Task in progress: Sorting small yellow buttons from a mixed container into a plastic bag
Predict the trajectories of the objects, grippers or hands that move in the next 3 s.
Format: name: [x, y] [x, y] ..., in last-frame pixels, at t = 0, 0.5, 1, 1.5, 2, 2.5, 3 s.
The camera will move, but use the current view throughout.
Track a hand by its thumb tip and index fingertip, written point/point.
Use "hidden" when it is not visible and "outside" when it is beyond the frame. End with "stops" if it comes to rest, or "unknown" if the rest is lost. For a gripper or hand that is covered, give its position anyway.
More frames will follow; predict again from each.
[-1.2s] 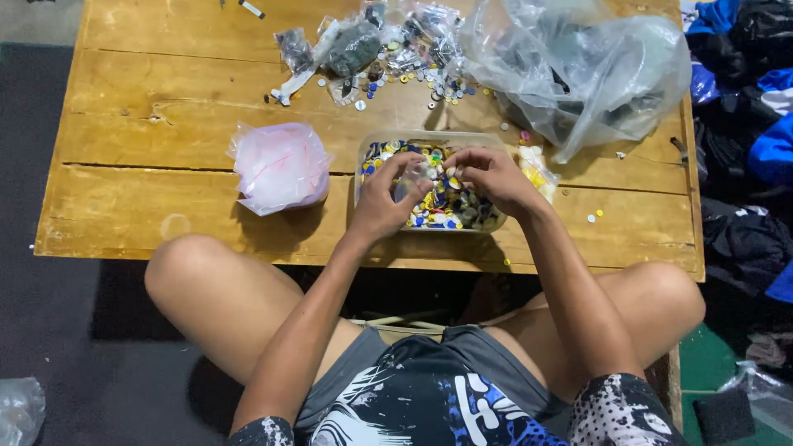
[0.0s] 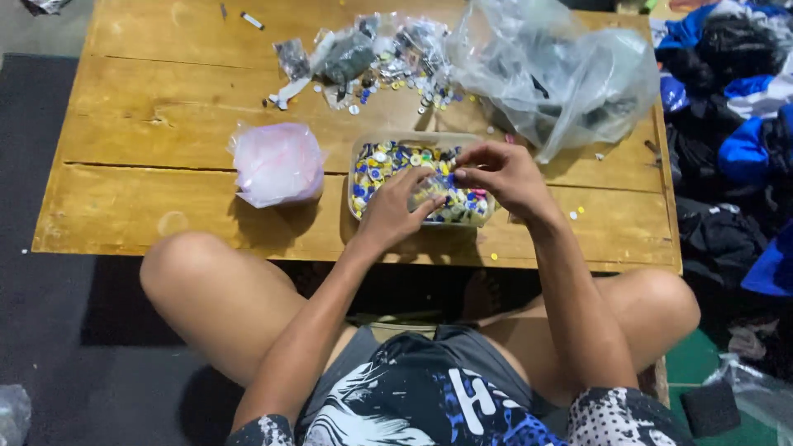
small clear plastic bag: [429, 191] [431, 184] [416, 182] [391, 183] [403, 176] [422, 179] [422, 184]
small blue button: hidden hidden hidden hidden hidden [466, 169] [436, 173]
left hand: [440, 203]/[434, 174] [450, 191]/[445, 165] [432, 188]/[428, 163] [406, 186]/[402, 165] [419, 176]/[412, 158] [434, 187]/[427, 167] [433, 191]/[428, 167]
right hand: [453, 176]/[457, 158] [452, 164]/[454, 149] [467, 155]/[449, 134] [462, 172]/[448, 154] [450, 167]/[446, 159] [461, 171]/[460, 161] [438, 174]/[439, 175]

